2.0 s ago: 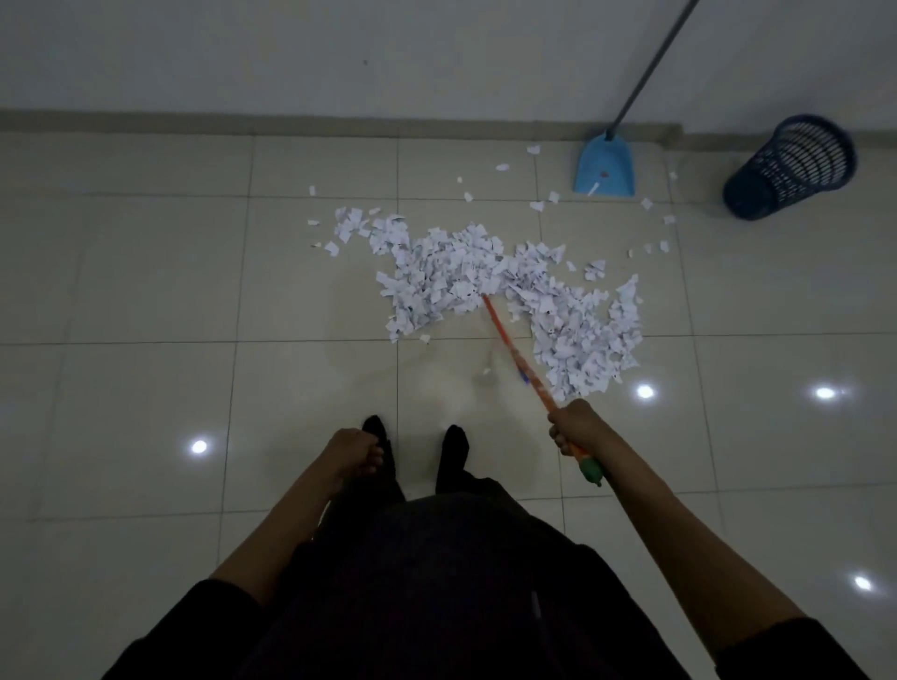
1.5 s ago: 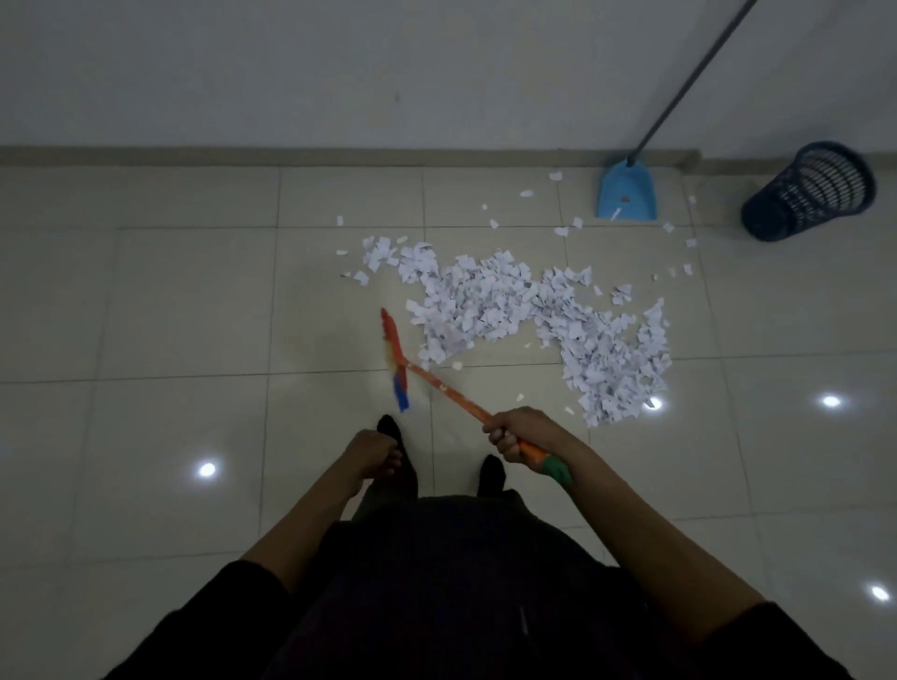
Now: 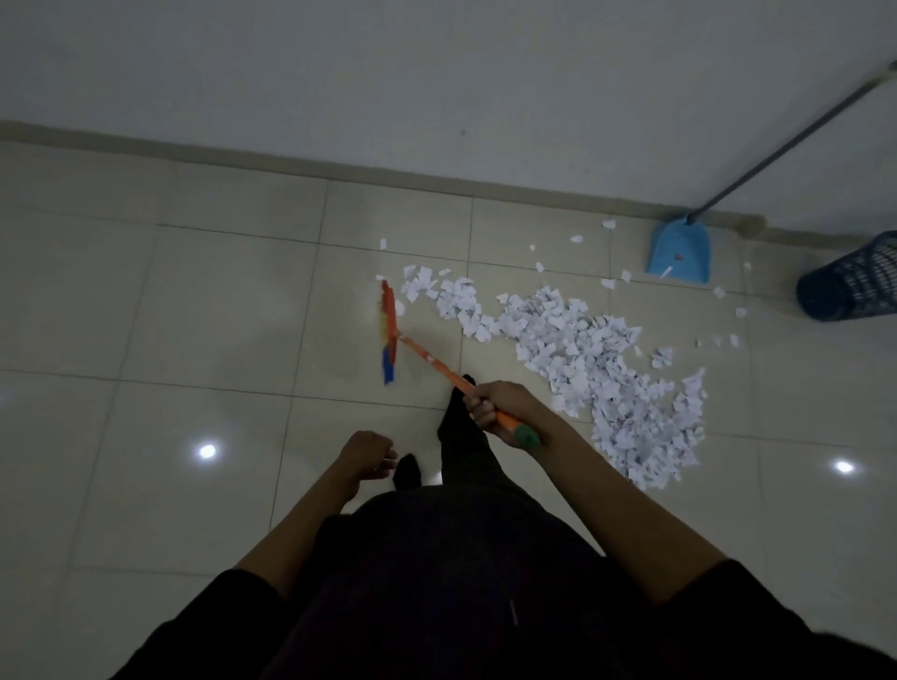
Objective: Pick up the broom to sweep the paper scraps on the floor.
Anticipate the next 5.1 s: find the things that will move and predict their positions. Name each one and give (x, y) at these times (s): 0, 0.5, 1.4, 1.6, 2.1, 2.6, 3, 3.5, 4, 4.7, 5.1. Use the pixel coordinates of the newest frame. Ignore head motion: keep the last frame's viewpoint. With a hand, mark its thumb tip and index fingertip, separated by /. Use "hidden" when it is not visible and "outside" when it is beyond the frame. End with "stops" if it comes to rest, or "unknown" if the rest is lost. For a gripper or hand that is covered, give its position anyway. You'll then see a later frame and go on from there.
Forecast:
orange-handled broom with multicolored bristles: (437, 366) (405, 260) (535, 247) (486, 199) (363, 147) (441, 171) (559, 215) (639, 196) (664, 121) (721, 137) (750, 158)
pile of white paper scraps: (589, 362) (589, 362) (596, 262) (580, 251) (580, 251) (580, 251) (621, 224) (638, 391) (638, 391) (638, 391) (696, 331)
left hand: (391, 446)/(394, 453) (383, 367)/(387, 373) (381, 204)/(380, 211) (377, 202)/(377, 209) (333, 189)/(332, 194) (326, 180)/(326, 185) (379, 171)/(378, 175) (513, 127)/(510, 134) (608, 125)/(612, 126) (682, 89)/(677, 94) (723, 125)/(706, 133)
right hand: (472, 402)/(467, 398) (428, 280)/(421, 277) (527, 279)/(527, 277) (490, 235)/(491, 222) (380, 176)/(376, 173) (444, 206)/(446, 199) (553, 241)/(555, 238) (620, 221)/(623, 213) (655, 157)/(656, 151) (705, 152)/(706, 155) (723, 153)/(720, 154)

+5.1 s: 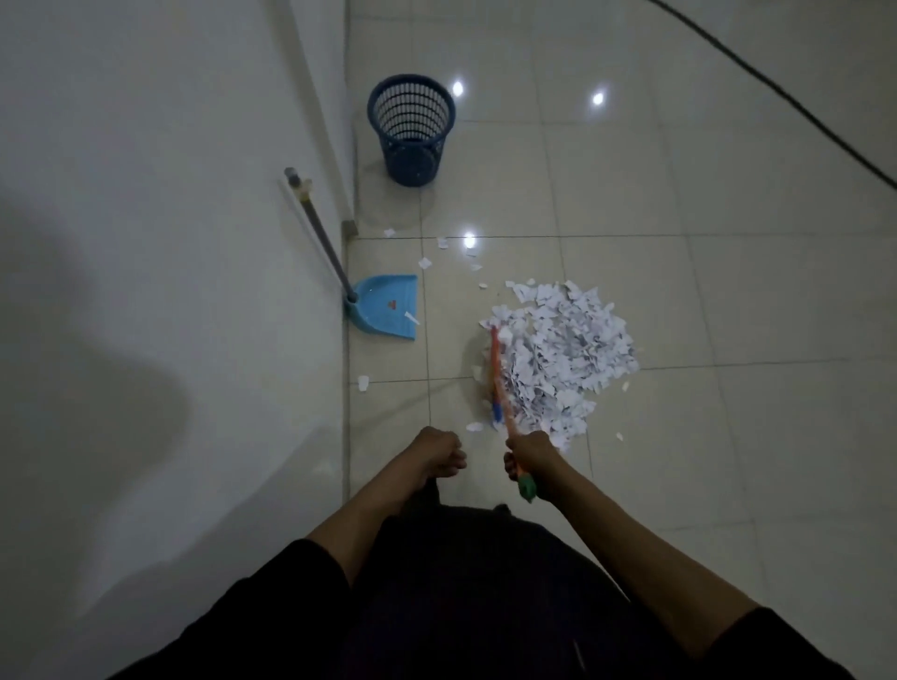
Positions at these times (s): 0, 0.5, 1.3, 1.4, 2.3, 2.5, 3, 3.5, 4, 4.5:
orange-handled broom with multicolored bristles: (506, 409) (428, 401) (415, 408) (441, 413) (411, 426) (436, 420) (506, 414) (416, 424) (429, 411) (466, 393)
left hand: (459, 440)/(460, 451) (458, 431)/(461, 436) (404, 439)/(409, 445) (426, 442)/(427, 454) (436, 451)/(437, 451) (447, 442)/(438, 447) (496, 453)/(499, 459) (423, 461)/(437, 459) (437, 436)/(441, 428) (466, 434)/(473, 431)
right hand: (511, 448)/(509, 449) (466, 442)/(456, 469) (625, 485)/(593, 505) (620, 485)/(591, 509) (690, 543)/(671, 563) (679, 579)/(661, 605) (668, 526)/(647, 545) (666, 522)/(653, 541) (673, 517)/(656, 534) (670, 574)/(650, 593)

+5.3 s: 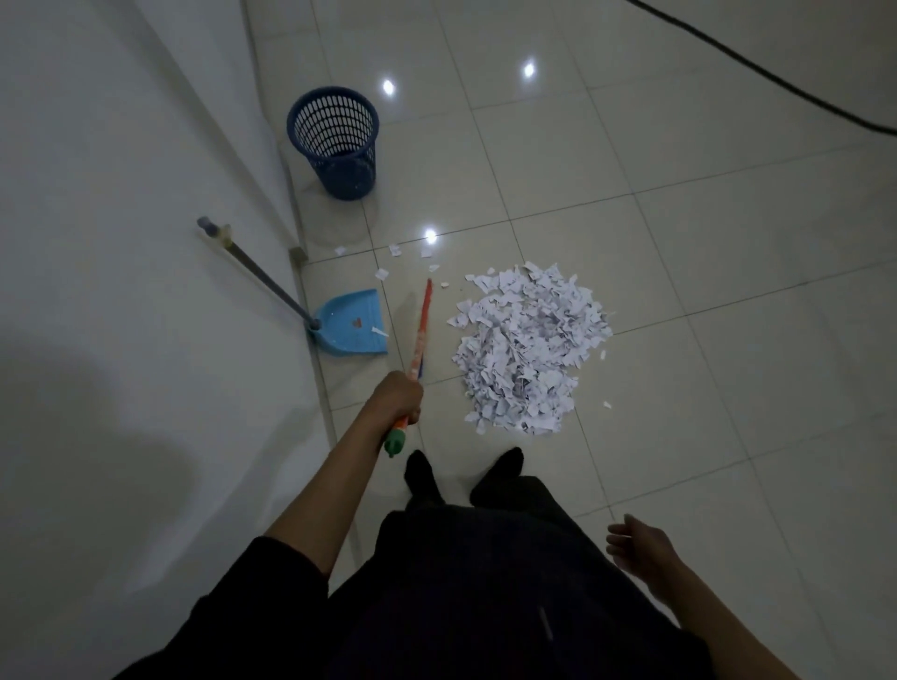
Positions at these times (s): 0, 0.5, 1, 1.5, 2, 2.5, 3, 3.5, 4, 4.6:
orange-handled broom with multicolored bristles: (416, 362) (383, 321) (391, 291) (403, 233) (326, 150) (353, 173) (457, 202) (532, 222) (628, 365) (593, 438)
pile of white paper scraps: (527, 345) (527, 345) (527, 345) (527, 345) (527, 345) (527, 345) (526, 311) (541, 324) stops
left hand: (417, 401)/(417, 402) (382, 365)/(387, 370) (388, 333)/(394, 335) (387, 259)/(394, 264) (327, 190)/(328, 192) (360, 213)/(354, 218) (451, 243)/(445, 233) (521, 265)/(515, 270) (601, 372)/(594, 389) (511, 347)/(503, 354)
right hand: (625, 521)/(611, 540) (605, 429)/(596, 446) (634, 447)/(622, 465) (566, 344)/(552, 362) (546, 314)/(532, 334) (554, 313)/(537, 331) (559, 348)/(540, 365) (568, 339)/(546, 354) (588, 370)/(576, 374) (573, 462)/(567, 464)

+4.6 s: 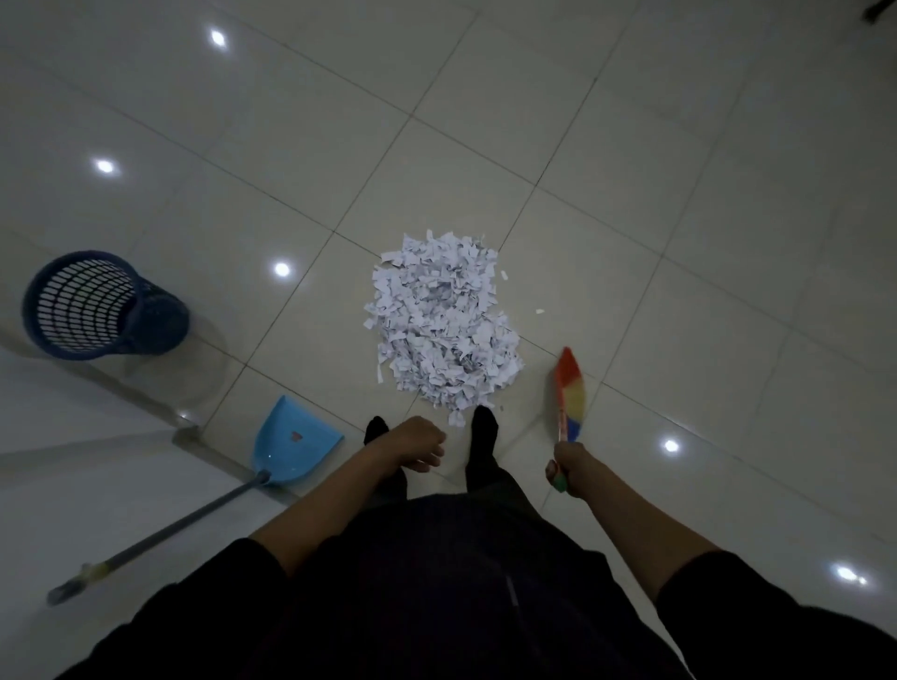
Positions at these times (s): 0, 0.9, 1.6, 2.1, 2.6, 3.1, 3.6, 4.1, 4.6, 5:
orange-handled broom with multicolored bristles: (563, 418) (400, 401) (359, 379) (461, 350) (546, 305) (488, 256) (468, 252) (568, 252) (493, 289) (411, 269)
pile of white paper scraps: (443, 322) (409, 309) (367, 291) (367, 291) (367, 291) (367, 284) (354, 287) (356, 276) (356, 276) (331, 289)
left hand: (443, 436)/(443, 445) (306, 466)/(314, 472) (316, 448)/(320, 455) (353, 429)/(354, 437) (383, 389)/(387, 396) (408, 383)/(419, 386) (423, 367)/(432, 369) (430, 347)/(433, 349) (385, 370)/(389, 377) (346, 382)/(352, 389)
right hand: (566, 458)/(561, 455) (416, 438)/(408, 440) (386, 414)/(376, 410) (494, 393)/(482, 390) (557, 333)/(549, 335) (512, 281)/(508, 281) (512, 282)/(509, 285) (602, 282)/(598, 289) (532, 318)/(522, 318) (463, 298)/(454, 301)

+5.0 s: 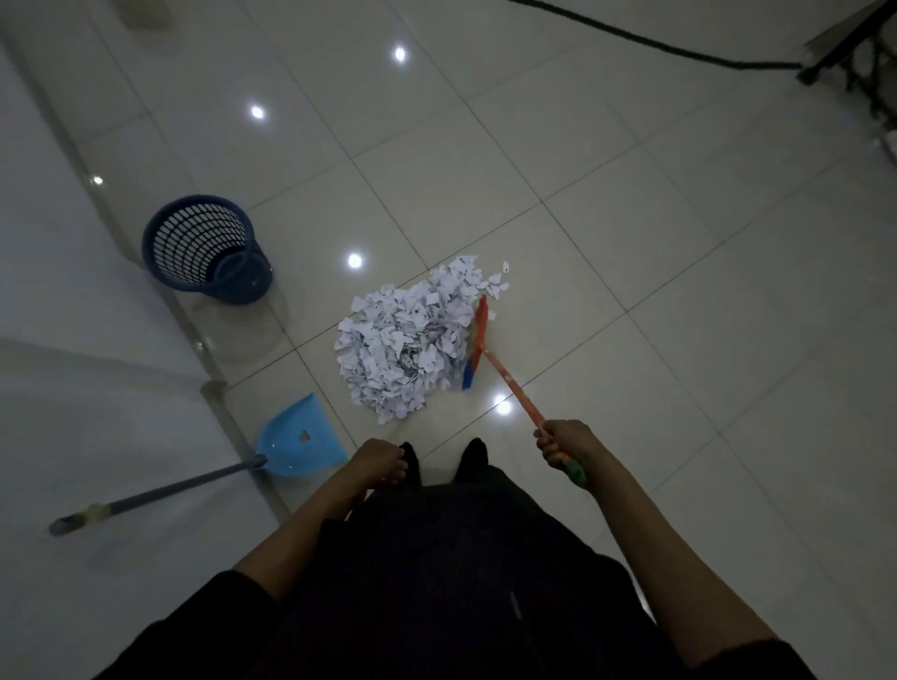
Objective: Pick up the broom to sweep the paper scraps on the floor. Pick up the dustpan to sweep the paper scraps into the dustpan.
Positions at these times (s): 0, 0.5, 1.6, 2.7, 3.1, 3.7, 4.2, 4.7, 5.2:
orange-handled broom with multicolored bristles: (510, 383) (545, 306) (552, 350) (588, 460) (598, 456) (491, 409) (399, 394) (347, 393) (340, 371)
blue long-handled dustpan: (299, 440) (299, 440) (299, 440) (299, 440) (299, 440) (299, 440) (230, 478) (218, 481) (242, 486)
left hand: (402, 454)/(404, 463) (395, 425)/(400, 433) (417, 426)/(423, 434) (422, 466)/(425, 473) (422, 468)/(421, 474) (321, 462)/(327, 468) (130, 504)/(104, 498) (161, 537)/(162, 538) (222, 552)/(227, 556)
right hand: (546, 433)/(538, 434) (574, 337)/(568, 343) (596, 400)/(588, 407) (603, 501)/(596, 500) (633, 531)/(625, 530) (526, 461)/(516, 457) (455, 446)/(449, 458) (417, 434)/(420, 444) (411, 397)/(416, 404)

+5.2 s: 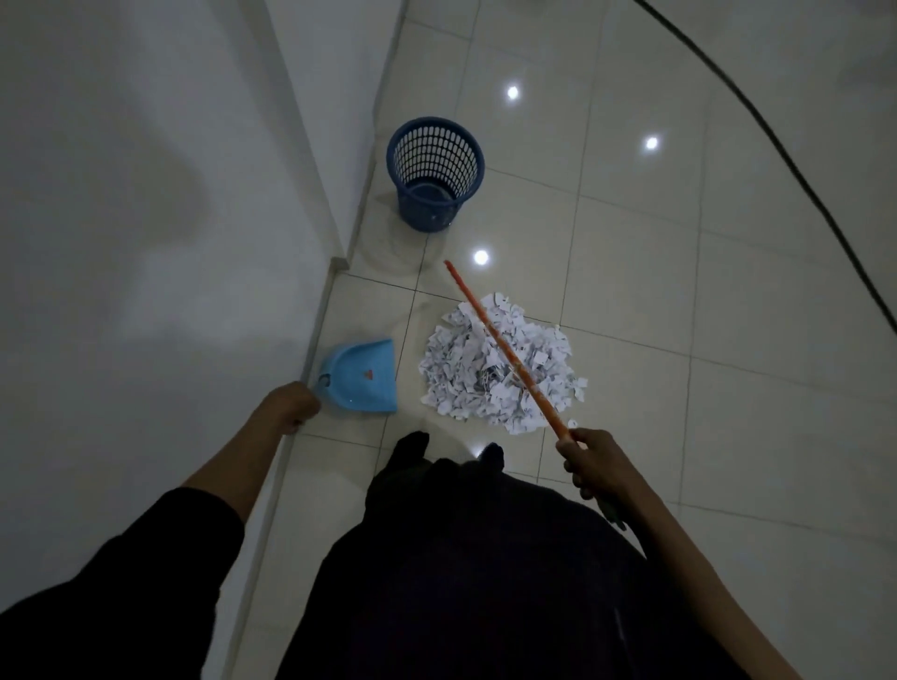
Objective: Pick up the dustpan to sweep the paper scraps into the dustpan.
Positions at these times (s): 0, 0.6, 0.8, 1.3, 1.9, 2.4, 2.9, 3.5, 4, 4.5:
orange-handled broom with multicolored bristles: (521, 372) (548, 320) (539, 322) (532, 385) (542, 367) (517, 435) (523, 460) (537, 433) (587, 342) (654, 261)
blue long-handled dustpan: (359, 377) (391, 408) (397, 410) (424, 404) (425, 400) (423, 408) (417, 402) (413, 341) (423, 268) (444, 186)
pile of white paper scraps: (498, 365) (498, 365) (498, 365) (517, 363) (508, 373) (520, 378) (533, 380) stops
left hand: (308, 411)/(308, 417) (407, 460)/(412, 468) (438, 431)/(437, 448) (464, 434)/(472, 433) (460, 452)/(464, 447) (454, 466)/(454, 457) (437, 495)/(436, 479) (433, 452)/(420, 436) (481, 354)/(470, 328) (540, 232)/(559, 212)
right hand: (562, 444)/(557, 451) (594, 357)/(594, 368) (582, 347)/(587, 359) (591, 408)/(597, 416) (600, 402)/(598, 412) (586, 462)/(591, 471) (597, 493)/(604, 506) (622, 481)/(614, 485) (680, 394)/(659, 395) (726, 319)/(701, 320)

